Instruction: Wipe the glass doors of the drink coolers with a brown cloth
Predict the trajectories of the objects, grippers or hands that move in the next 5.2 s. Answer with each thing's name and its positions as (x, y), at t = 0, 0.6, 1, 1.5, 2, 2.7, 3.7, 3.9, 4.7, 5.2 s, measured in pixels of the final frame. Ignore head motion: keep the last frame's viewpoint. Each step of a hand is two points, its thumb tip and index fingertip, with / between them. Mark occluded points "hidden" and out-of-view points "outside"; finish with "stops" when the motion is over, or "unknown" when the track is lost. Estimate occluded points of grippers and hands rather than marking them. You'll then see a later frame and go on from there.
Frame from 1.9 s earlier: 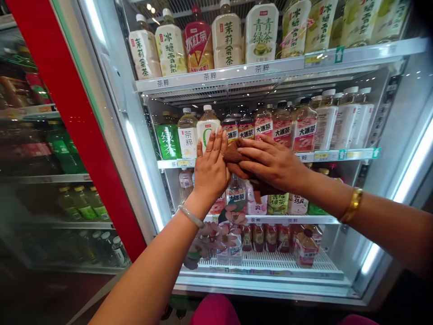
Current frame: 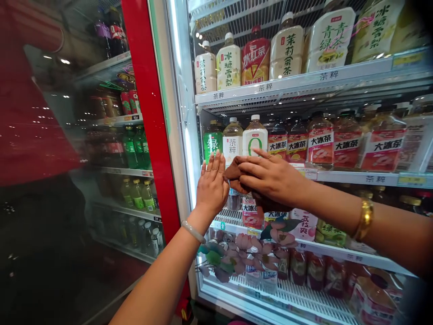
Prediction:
brown cloth: (244, 178) (230, 166) (221, 167) (222, 140) (223, 133) (293, 106) (372, 84) (357, 109) outside (425, 70)
left hand: (224, 176)/(225, 154) (210, 176)/(210, 156) (203, 178)/(201, 158) (201, 152)/(197, 131) (212, 131)/(210, 109) (246, 115)/(242, 88) (304, 96)/(309, 57) (327, 93)/(337, 51) (381, 84)/(387, 41) (373, 87)/(386, 42)
right hand: (246, 179)/(239, 177) (224, 166)/(219, 163) (215, 170)/(211, 167) (212, 133)/(207, 130) (219, 123)/(213, 120) (280, 96)/(268, 95) (365, 72)/(347, 68) (363, 100)/(342, 98) (426, 67)/outside (419, 83)/(406, 63)

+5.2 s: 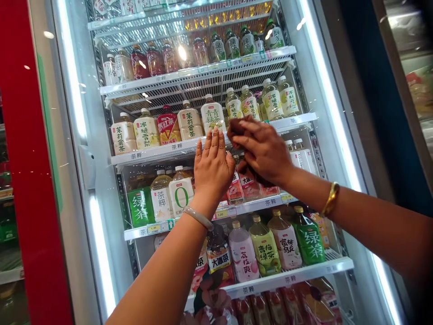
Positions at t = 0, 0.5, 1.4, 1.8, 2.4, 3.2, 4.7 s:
brown cloth: (245, 146) (245, 151) (294, 128) (301, 136) (314, 121) (324, 130) (352, 125)
left hand: (228, 155)/(224, 131) (229, 156)/(226, 131) (252, 146)/(253, 121) (267, 140)/(267, 116) (275, 140)/(282, 116) (296, 132)/(297, 107) (293, 132)/(298, 109)
right hand: (247, 152)/(235, 143) (248, 154)/(237, 145) (287, 125)/(281, 115) (291, 140)/(284, 126) (312, 122)/(302, 110) (318, 131)/(308, 119) (350, 127)/(343, 114)

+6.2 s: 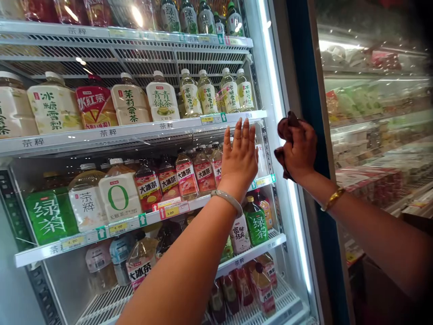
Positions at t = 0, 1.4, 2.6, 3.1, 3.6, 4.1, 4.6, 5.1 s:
brown cloth: (287, 141) (295, 145) (274, 181) (272, 186) (270, 184) (261, 183) (263, 188) (272, 203)
left hand: (254, 150)/(256, 125) (257, 160)/(257, 135) (256, 169)/(257, 144) (256, 170)/(256, 148) (255, 171)/(257, 148) (250, 184)/(254, 160) (250, 189)/(254, 167) (256, 202)/(254, 181)
right hand: (286, 147)/(284, 134) (291, 149)/(291, 136) (274, 182)/(270, 175) (273, 188)/(268, 180) (271, 187)/(265, 178) (264, 191)/(260, 177) (264, 200)/(261, 186) (272, 213)/(270, 198)

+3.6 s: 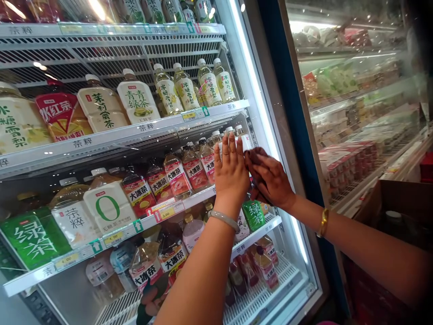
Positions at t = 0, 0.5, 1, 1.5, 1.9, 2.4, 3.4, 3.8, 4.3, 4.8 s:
brown cloth: (258, 172) (249, 172) (251, 177) (262, 189) (278, 196) (288, 200) (295, 215) (283, 217) (286, 218) (302, 214)
left hand: (243, 162)/(241, 139) (239, 175)/(238, 151) (239, 180)/(239, 157) (246, 191)/(242, 171) (249, 206)/(245, 187) (250, 212)/(245, 193) (258, 228)/(256, 209) (262, 229)/(258, 210) (262, 230)/(256, 211) (263, 230)/(253, 214)
right hand: (259, 175)/(252, 167) (253, 179)/(247, 166) (254, 188)/(249, 175) (263, 199)/(259, 185) (274, 199)/(276, 185) (283, 200)/(285, 185) (288, 216)/(294, 201) (283, 220)/(280, 209) (286, 222)/(282, 209) (293, 215)/(297, 200)

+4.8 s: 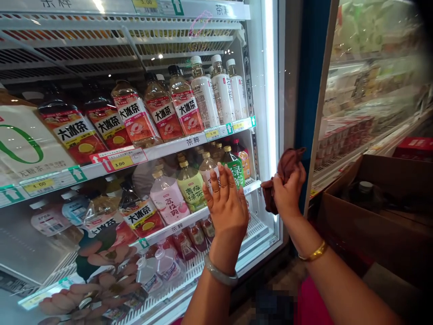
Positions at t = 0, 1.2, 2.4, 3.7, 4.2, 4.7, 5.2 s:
brown cloth: (283, 175) (241, 175) (258, 176) (211, 194) (201, 190) (179, 200) (190, 186)
left hand: (237, 189)/(227, 169) (235, 194)/(226, 168) (216, 204)/(208, 180) (199, 207)/(187, 182) (191, 209)/(178, 185) (168, 213)/(150, 190) (169, 216)/(151, 192)
right hand: (273, 177)/(281, 160) (252, 187)/(245, 174) (252, 182)/(253, 167) (215, 207)/(205, 202) (210, 202)/(197, 194) (188, 214)/(170, 209) (195, 201)/(187, 190)

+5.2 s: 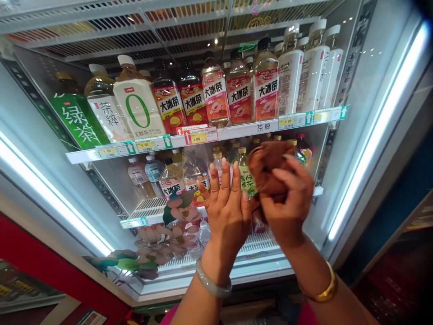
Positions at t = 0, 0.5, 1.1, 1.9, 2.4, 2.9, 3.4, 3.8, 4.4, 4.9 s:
brown cloth: (269, 170) (307, 163) (271, 164) (232, 181) (246, 181) (260, 184) (251, 178) (269, 183) (256, 170) (261, 170)
left hand: (240, 193)/(235, 166) (241, 195)/(233, 168) (278, 221)/(269, 175) (239, 193)/(237, 172) (253, 191)/(255, 171) (259, 192)/(271, 177) (250, 188)/(262, 167) (268, 190)/(285, 170) (259, 177)/(267, 150) (262, 179)/(273, 155)
right hand: (267, 186)/(272, 173) (287, 175)/(322, 154) (267, 187)/(283, 159) (269, 180)/(268, 159) (266, 181)/(266, 161) (268, 181)/(272, 161) (271, 180)/(271, 162) (279, 179)/(284, 160) (294, 178)/(300, 156) (300, 178)/(310, 157)

